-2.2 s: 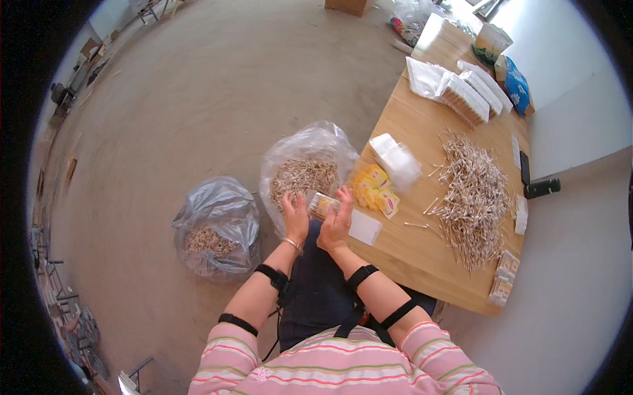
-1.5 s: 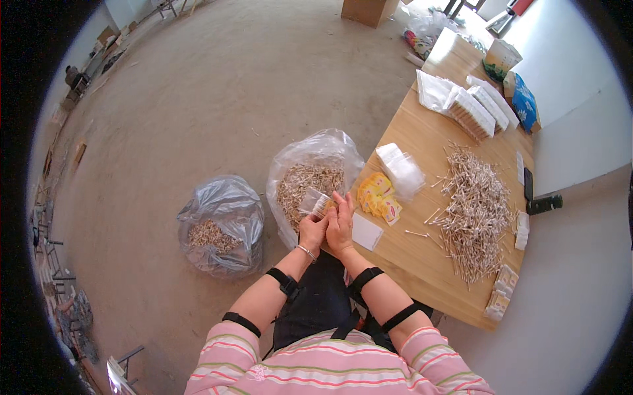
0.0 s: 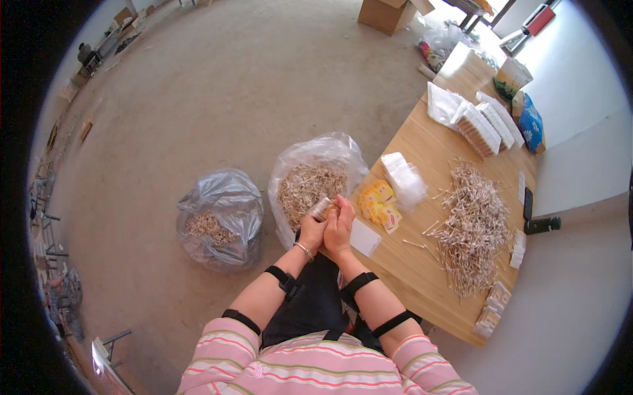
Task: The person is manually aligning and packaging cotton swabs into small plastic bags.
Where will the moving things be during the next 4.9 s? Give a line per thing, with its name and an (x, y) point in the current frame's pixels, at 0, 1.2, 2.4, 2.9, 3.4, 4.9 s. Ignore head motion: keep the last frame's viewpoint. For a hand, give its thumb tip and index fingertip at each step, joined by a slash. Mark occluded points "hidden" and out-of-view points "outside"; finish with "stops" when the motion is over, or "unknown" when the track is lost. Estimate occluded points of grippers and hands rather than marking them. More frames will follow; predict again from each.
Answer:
small pack of cotton swabs with yellow label: (323, 210) (324, 208) (380, 270) (388, 281) (395, 291) (399, 283)
left hand: (333, 215)/(330, 210) (329, 202)/(331, 207) (384, 278)/(389, 270) (390, 316)/(397, 312) (396, 305)/(403, 302) (401, 293)/(405, 285)
right hand: (332, 211)/(336, 197) (333, 210)/(339, 198) (392, 260)/(395, 258) (390, 298)/(387, 283) (404, 300)/(409, 288) (410, 289)/(411, 289)

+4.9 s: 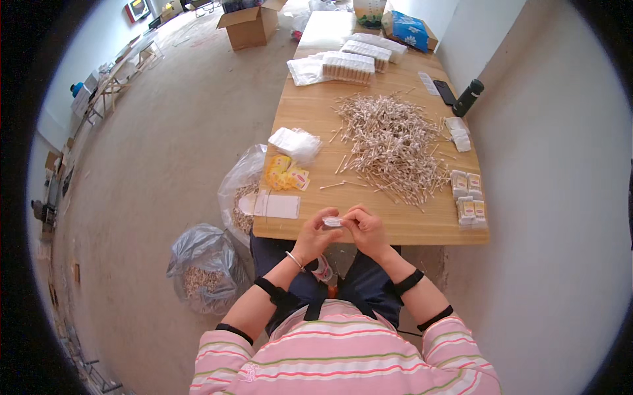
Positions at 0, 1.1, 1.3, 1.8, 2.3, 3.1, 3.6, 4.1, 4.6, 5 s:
left hand: (341, 231)/(343, 223) (334, 228)/(332, 215) (335, 233)/(335, 223) (335, 232)/(333, 223) (335, 228)/(335, 221) (331, 224)/(329, 223) (325, 228)/(330, 225) (330, 228)/(332, 221) (332, 223)/(330, 223) (326, 223)/(326, 224)

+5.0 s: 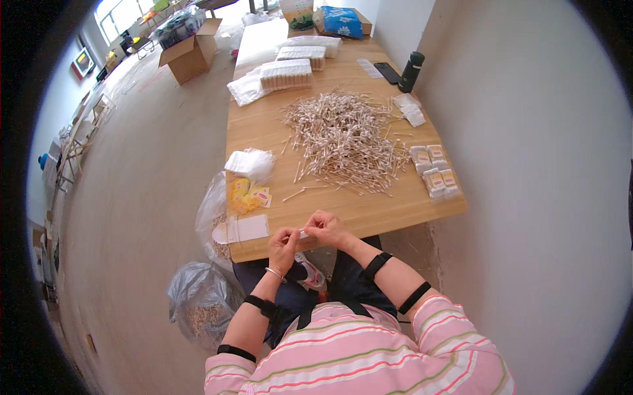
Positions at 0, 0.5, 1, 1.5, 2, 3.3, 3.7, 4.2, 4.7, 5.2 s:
small pack of cotton swabs with yellow label: (305, 235) (306, 236) (324, 228) (418, 192) stops
small empty clear plastic bag: hidden hidden hidden hidden hidden (282, 220) (282, 217) (295, 227) (283, 221) (256, 222)
left hand: (298, 233)/(298, 234) (298, 235)/(296, 233) (300, 232)/(301, 231) (290, 238)/(290, 236) (294, 239)/(294, 237) (287, 233)/(291, 235) (291, 228)/(293, 231) (296, 235)/(291, 230) (275, 229)/(272, 229) (256, 235)/(249, 235)
right hand: (306, 230)/(307, 230) (305, 233)/(306, 232) (327, 227)/(327, 224) (419, 205)/(423, 203) (406, 199)/(420, 194) (298, 224)/(298, 222) (298, 231)/(298, 232) (296, 224)/(298, 227) (287, 233)/(293, 233) (263, 231)/(267, 229)

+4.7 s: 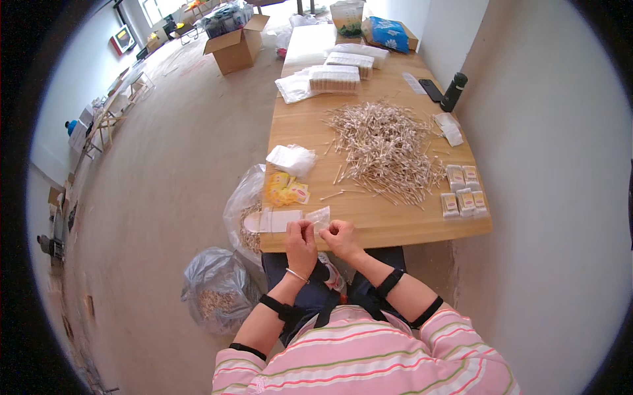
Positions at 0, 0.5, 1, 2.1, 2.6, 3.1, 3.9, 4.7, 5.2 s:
small empty clear plastic bag: (318, 218) (288, 215) (231, 225) (247, 221) (250, 222) (248, 223) (243, 221) (255, 228) (255, 226)
left hand: (309, 225)/(306, 225) (289, 229)/(282, 228) (239, 232)/(246, 235) (260, 231)/(263, 234) (262, 232)/(264, 234) (258, 232)/(260, 234) (248, 228)/(248, 230) (258, 232)/(254, 233) (260, 232)/(252, 232)
right hand: (320, 230)/(325, 232) (297, 226)/(301, 224) (243, 216)/(246, 215) (263, 212)/(265, 213) (262, 213)/(266, 214) (261, 212)/(263, 213) (260, 215)/(261, 215) stops

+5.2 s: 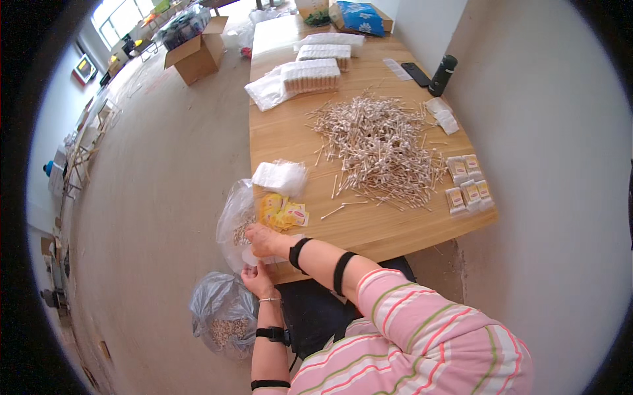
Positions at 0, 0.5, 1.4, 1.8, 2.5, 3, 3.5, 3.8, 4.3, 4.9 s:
bunch of cotton swabs: hidden hidden (332, 225) (336, 219) (337, 229) (340, 229) (347, 233) stops
left hand: (260, 260)/(250, 260) (326, 229)/(323, 211) (334, 238)/(337, 233) (334, 227)/(329, 209) (338, 237)/(335, 230) (337, 238)/(328, 218) (342, 236)/(342, 227) stops
right hand: (256, 246)/(255, 245) (399, 205)/(415, 193) (378, 205)/(380, 199) (349, 213)/(344, 205) (337, 213)/(343, 199) (349, 227)/(348, 221) (360, 209)/(367, 204) (349, 225)/(346, 222) (356, 205)/(350, 199) (342, 203)/(341, 202)

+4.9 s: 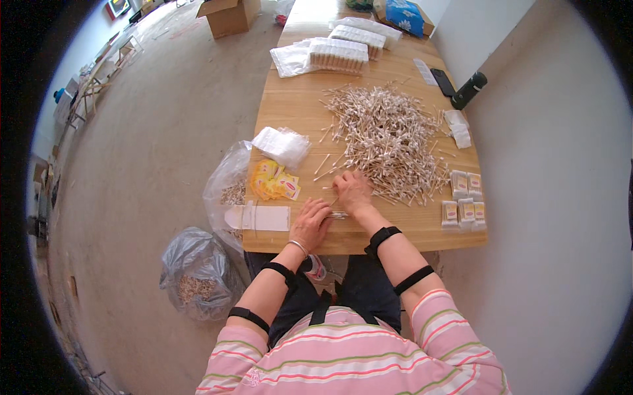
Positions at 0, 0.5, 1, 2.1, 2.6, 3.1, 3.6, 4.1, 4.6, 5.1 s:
bunch of cotton swabs: (334, 214) (326, 215) (322, 219) (335, 208) (322, 208) stops
left hand: (330, 221)/(330, 208) (326, 223)/(326, 202) (315, 221)/(318, 204) (339, 224)/(331, 193) (308, 206)/(304, 190) (307, 200)/(306, 187) (302, 193)/(303, 181) (305, 191)/(306, 180) (301, 195)/(306, 185) (303, 196)/(308, 186)
right hand: (338, 187)/(337, 185) (335, 220)/(339, 199) (320, 240)/(327, 209) (349, 210)/(351, 188) (322, 214)/(328, 189) (316, 226)/(323, 194) (316, 223)/(325, 191) (331, 206)/(332, 188) (334, 203)/(338, 185) (319, 222)/(329, 194)

